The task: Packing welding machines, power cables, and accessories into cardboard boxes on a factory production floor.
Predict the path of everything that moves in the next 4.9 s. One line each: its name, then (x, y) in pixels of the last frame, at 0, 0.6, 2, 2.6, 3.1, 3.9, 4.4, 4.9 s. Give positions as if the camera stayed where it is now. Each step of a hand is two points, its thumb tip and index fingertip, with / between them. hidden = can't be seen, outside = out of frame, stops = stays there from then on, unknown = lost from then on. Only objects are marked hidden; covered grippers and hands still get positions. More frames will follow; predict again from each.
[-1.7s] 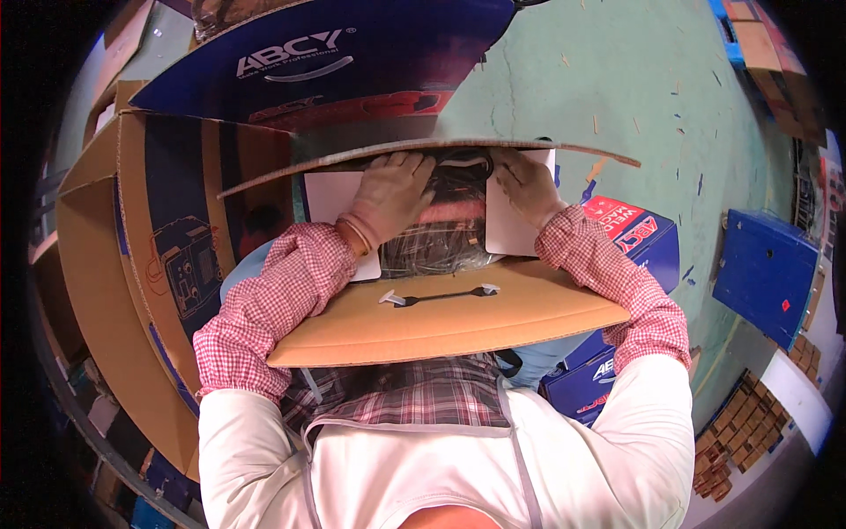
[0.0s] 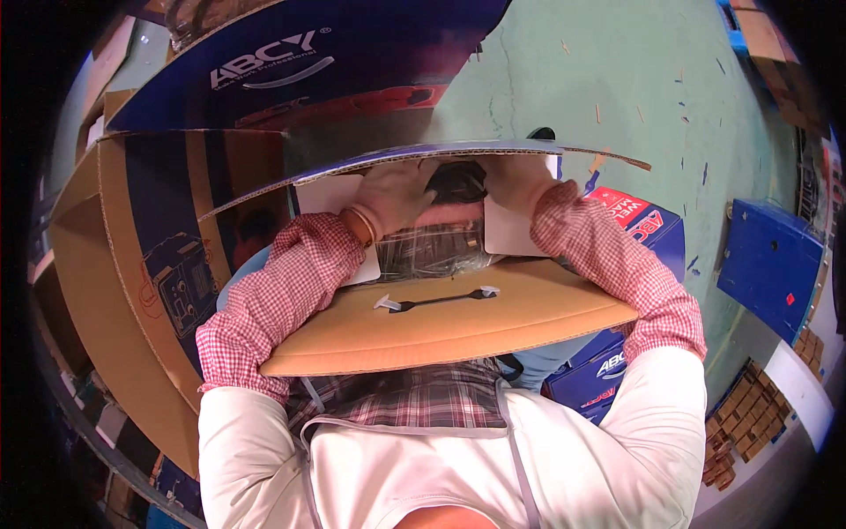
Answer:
blue ABCY welding machine box: (430, 245) (420, 236) (416, 208) (412, 189) (430, 191) (423, 201) (429, 206) (435, 212)
left hand: (431, 194)/(433, 161) (436, 191)/(439, 157) (439, 197)/(411, 148) (433, 152)/(416, 147) (441, 146)/(432, 130) (402, 191)/(409, 166) (403, 256)/(406, 223) (421, 282)/(431, 256)
right hand: (488, 162)/(474, 150) (531, 279)/(543, 267) (470, 161)/(473, 146) (494, 157)/(494, 134) (485, 159)/(476, 134) (553, 121)/(559, 55) (512, 254)/(493, 230) (497, 246)/(482, 223)

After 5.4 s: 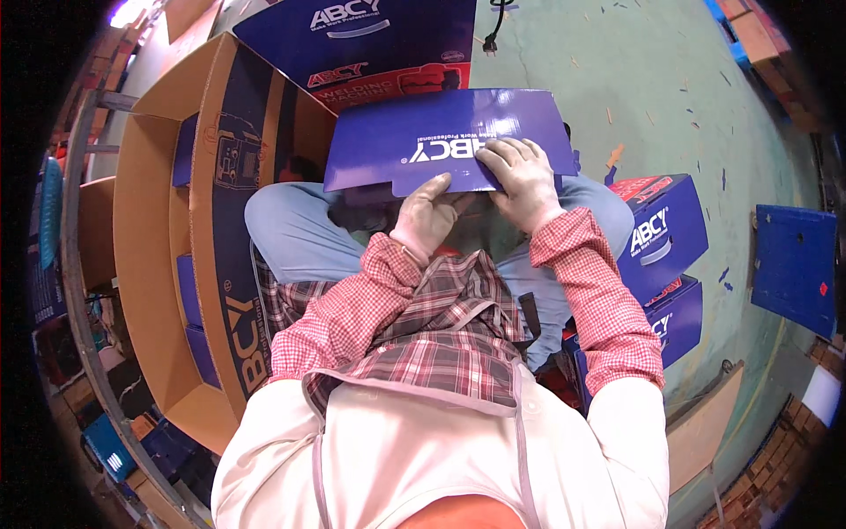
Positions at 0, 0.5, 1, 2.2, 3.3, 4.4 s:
left hand: (443, 175)/(453, 162) (449, 190)/(459, 180) (428, 196)/(439, 152) (418, 116)/(435, 92) (427, 109)/(436, 93) (435, 192)/(460, 156)
right hand: (496, 187)/(482, 151) (494, 198)/(482, 162) (493, 199)/(484, 158) (488, 113)/(470, 88) (492, 184)/(491, 176) (481, 184)/(468, 146)

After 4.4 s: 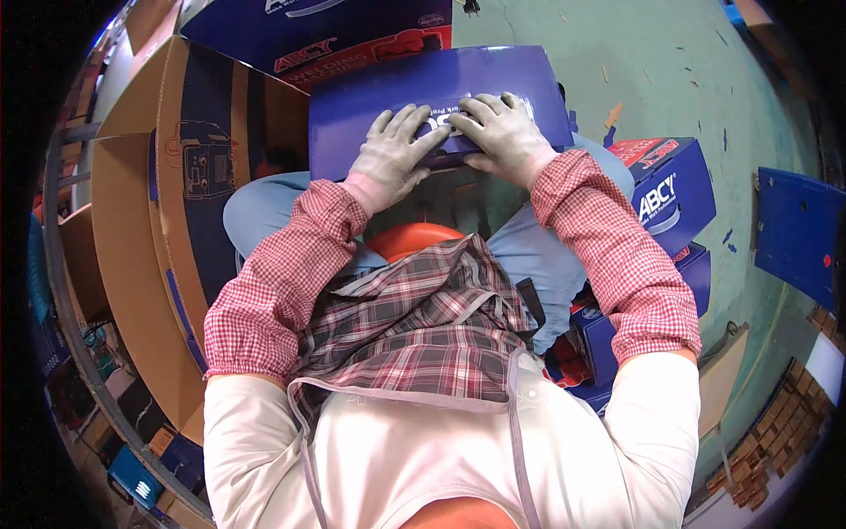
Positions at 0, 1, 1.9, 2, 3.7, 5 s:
blue ABCY welding machine box: (440, 108) (434, 117) (431, 136) (431, 136) (434, 120) (442, 114)
left hand: (423, 168)/(447, 127) (411, 179)/(432, 139) (417, 203)/(439, 176) (417, 203)/(440, 175) (449, 186)/(466, 153) (451, 164)/(456, 179)
right hand: (473, 155)/(455, 115) (476, 166)/(443, 144) (486, 196)/(482, 190) (487, 197)/(482, 190) (491, 136)/(487, 125) (465, 171)/(469, 173)

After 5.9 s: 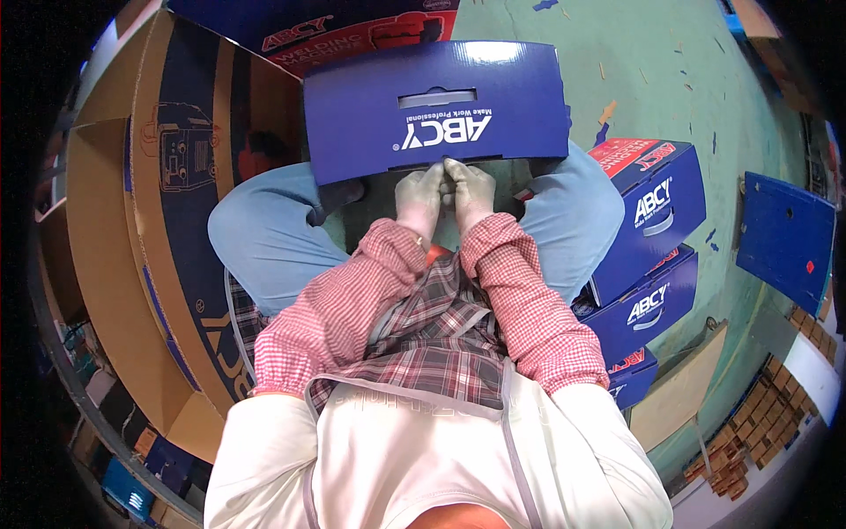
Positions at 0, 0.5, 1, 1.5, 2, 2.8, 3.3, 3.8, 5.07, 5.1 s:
blue ABCY welding machine box: (436, 112) (444, 109) (440, 119) (436, 107) (434, 111) (453, 104) (469, 140) (473, 143) (87, 174) (68, 243)
left hand: (436, 169)/(443, 182) (469, 51)/(437, 49) (470, 65)/(435, 62) (447, 59)/(430, 47) (329, 112)/(303, 99) (354, 120)/(339, 152) (342, 142)/(354, 154) (355, 140)/(356, 143) (88, 229)/(124, 98) (91, 265)/(109, 133)
right hand: (449, 162)/(443, 176) (449, 167)/(440, 179) (442, 175)/(437, 192) (442, 155)/(432, 172) (517, 112)/(503, 116) (571, 70)/(587, 67) (590, 77)/(598, 75) (594, 76)/(600, 73) unknown

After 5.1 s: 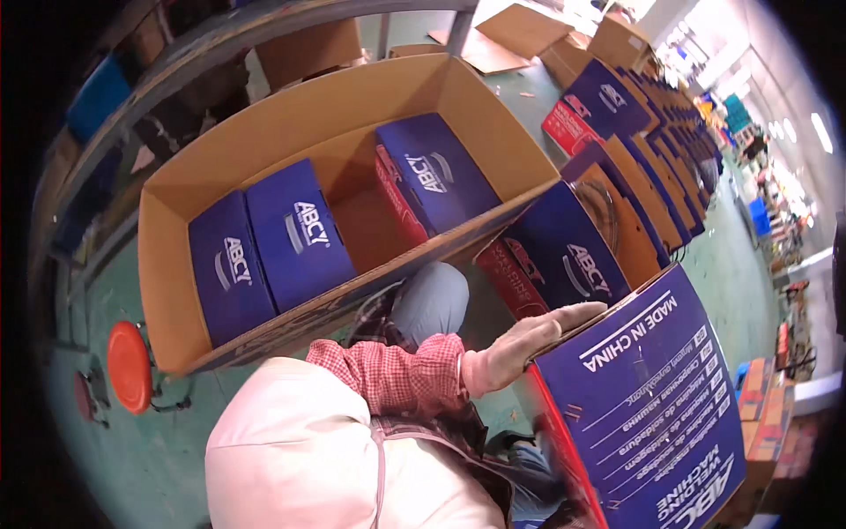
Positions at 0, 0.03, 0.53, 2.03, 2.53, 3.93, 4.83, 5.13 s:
blue ABCY welding machine box: (637, 403) (630, 408) (256, 319) (421, 162) (410, 145) (401, 162) (394, 169) (387, 176)
left hand: (566, 307)/(605, 300) (546, 311)/(599, 307) outside (316, 148)/(329, 149) (322, 150)/(333, 150) (327, 186)/(333, 190) (331, 186)/(343, 182) (327, 183)/(344, 181)

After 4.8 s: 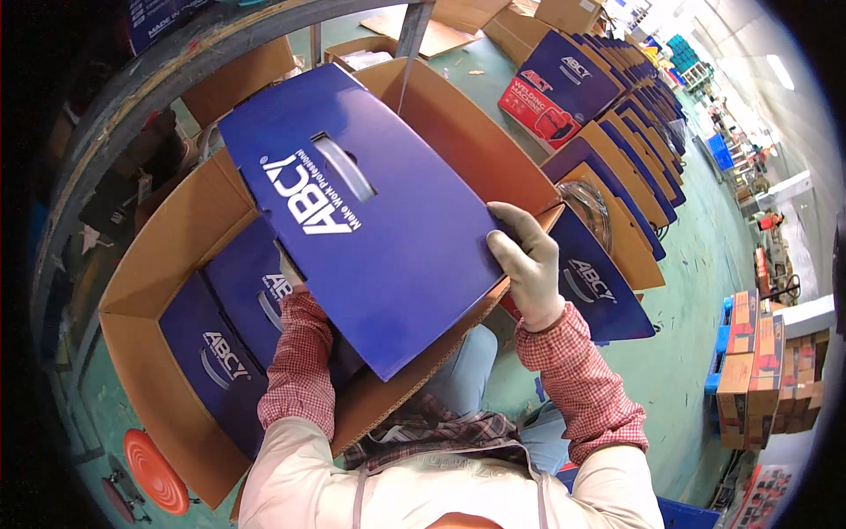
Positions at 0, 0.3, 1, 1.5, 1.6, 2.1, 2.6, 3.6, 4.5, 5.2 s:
blue ABCY welding machine box: (364, 218) (359, 229) (349, 240) (353, 260) (353, 265) (347, 263) (349, 260) (489, 259) stops
blue ABCY welding machine box: (592, 264) (592, 264) (592, 264) (592, 264) (592, 264) (592, 264) (592, 264) (592, 264) (581, 274) (560, 272)
left hand: (290, 234)/(302, 225) (288, 237)/(304, 228) (372, 245)/(356, 207) (382, 271)/(367, 237) (374, 225)/(357, 192) (352, 218)/(333, 193) (356, 272)/(342, 244) (599, 248)/(596, 235) (465, 247)/(462, 240) (421, 220)/(415, 225)
right hand: (494, 235)/(490, 210) (491, 256)/(483, 235) (476, 277)/(470, 256) (466, 292)/(462, 276) (467, 292)/(462, 277) (484, 295)/(477, 272) (527, 360)/(522, 341) (572, 399)/(571, 388) (623, 336)/(616, 335) (631, 337)/(622, 337)

